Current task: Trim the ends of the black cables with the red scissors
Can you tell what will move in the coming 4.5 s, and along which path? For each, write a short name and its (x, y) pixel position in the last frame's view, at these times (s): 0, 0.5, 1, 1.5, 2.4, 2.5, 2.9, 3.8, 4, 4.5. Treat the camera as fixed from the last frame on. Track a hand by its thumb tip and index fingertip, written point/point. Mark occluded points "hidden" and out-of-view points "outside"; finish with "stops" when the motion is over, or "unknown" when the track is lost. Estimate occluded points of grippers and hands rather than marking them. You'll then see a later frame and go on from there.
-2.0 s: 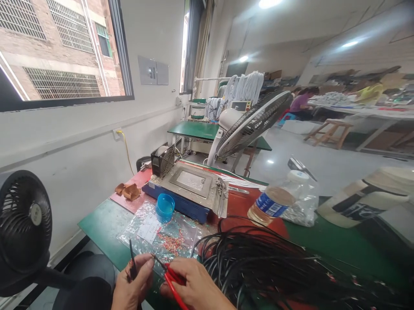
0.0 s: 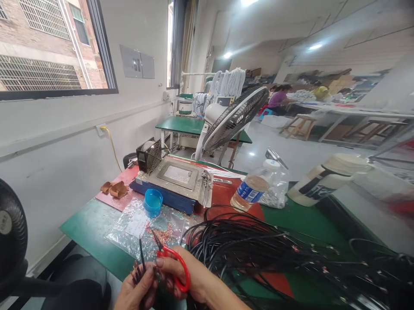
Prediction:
red-handled scissors: (167, 255) (167, 257) (167, 257) (166, 260) (170, 260) (169, 259) (168, 254) (165, 255) (166, 255) (164, 270)
small bunch of black cables: (139, 274) (139, 274) (138, 274) (139, 275) (143, 280) (143, 280) (137, 274) (136, 272) (135, 272) (126, 276)
left hand: (153, 265)/(158, 277) (151, 265)/(155, 285) (150, 265)/(153, 289) (150, 266)/(154, 288) (156, 274)/(159, 288) (157, 276)/(159, 290) (151, 265)/(152, 282) (149, 263)/(149, 284) (147, 262)/(150, 285) (141, 268)/(142, 259)
right hand: (157, 258)/(162, 279) (155, 263)/(163, 279) (156, 264)/(162, 279) (156, 263)/(161, 285) (155, 268)/(161, 286) (154, 270)/(161, 286) (158, 258)/(163, 278) (153, 259)/(159, 273) (154, 258)/(160, 273) (149, 273)/(155, 272)

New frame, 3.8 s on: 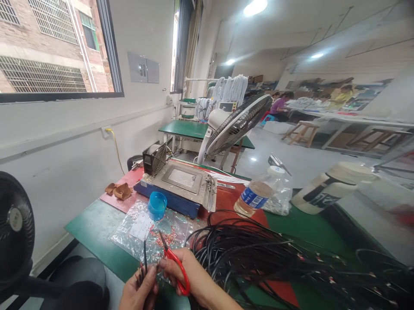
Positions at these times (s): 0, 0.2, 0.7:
red-handled scissors: (171, 257) (172, 257) (171, 273)
small bunch of black cables: (142, 274) (141, 273) (133, 277)
left hand: (155, 265)/(154, 287) (153, 264)/(155, 288) (148, 269)/(148, 261)
right hand: (160, 261)/(165, 276) (161, 260)/(165, 276) (156, 275)/(161, 275)

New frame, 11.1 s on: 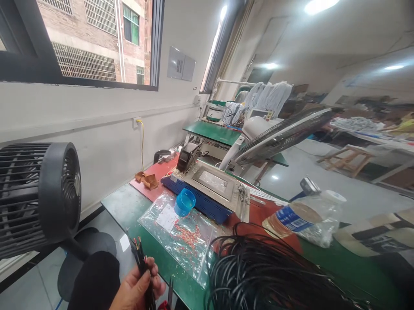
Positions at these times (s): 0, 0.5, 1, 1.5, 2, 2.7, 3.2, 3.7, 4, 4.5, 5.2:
red-handled scissors: hidden (192, 262) (188, 255) (188, 254) (187, 255) (186, 258) (186, 258) (198, 247) (197, 252) (198, 249) (195, 252)
small bunch of black cables: (142, 266) (141, 265) (143, 251) (151, 240) (153, 240) (149, 246) (151, 245) (160, 256) (165, 260) (162, 260) (161, 260)
left hand: (156, 269)/(151, 260) (163, 261)/(165, 276) (164, 242)/(164, 246) (172, 234)/(169, 237) (172, 235)/(170, 238) (169, 240)/(167, 241) (172, 239)/(169, 246) (179, 252)/(178, 249) (185, 256)/(182, 255) (181, 255)/(181, 257) (181, 253)/(181, 255)

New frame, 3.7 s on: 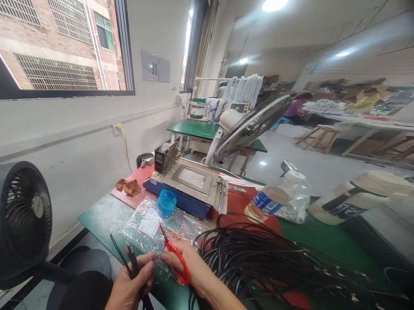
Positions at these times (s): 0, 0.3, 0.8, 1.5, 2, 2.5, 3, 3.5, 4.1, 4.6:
left hand: (152, 260)/(155, 256) (158, 262)/(159, 262) (156, 262)/(159, 264) (154, 260)/(158, 262) (156, 264)/(161, 269) (154, 264)/(155, 263) (153, 260)/(155, 259) (155, 263)/(160, 263) (157, 266)/(160, 273) (154, 261)/(158, 265)
right hand: (161, 252)/(167, 265) (159, 261)/(167, 270) (161, 253)/(167, 266) (157, 265)/(163, 272) (160, 257)/(168, 270) (162, 251)/(166, 268) (159, 257)/(164, 271) stops

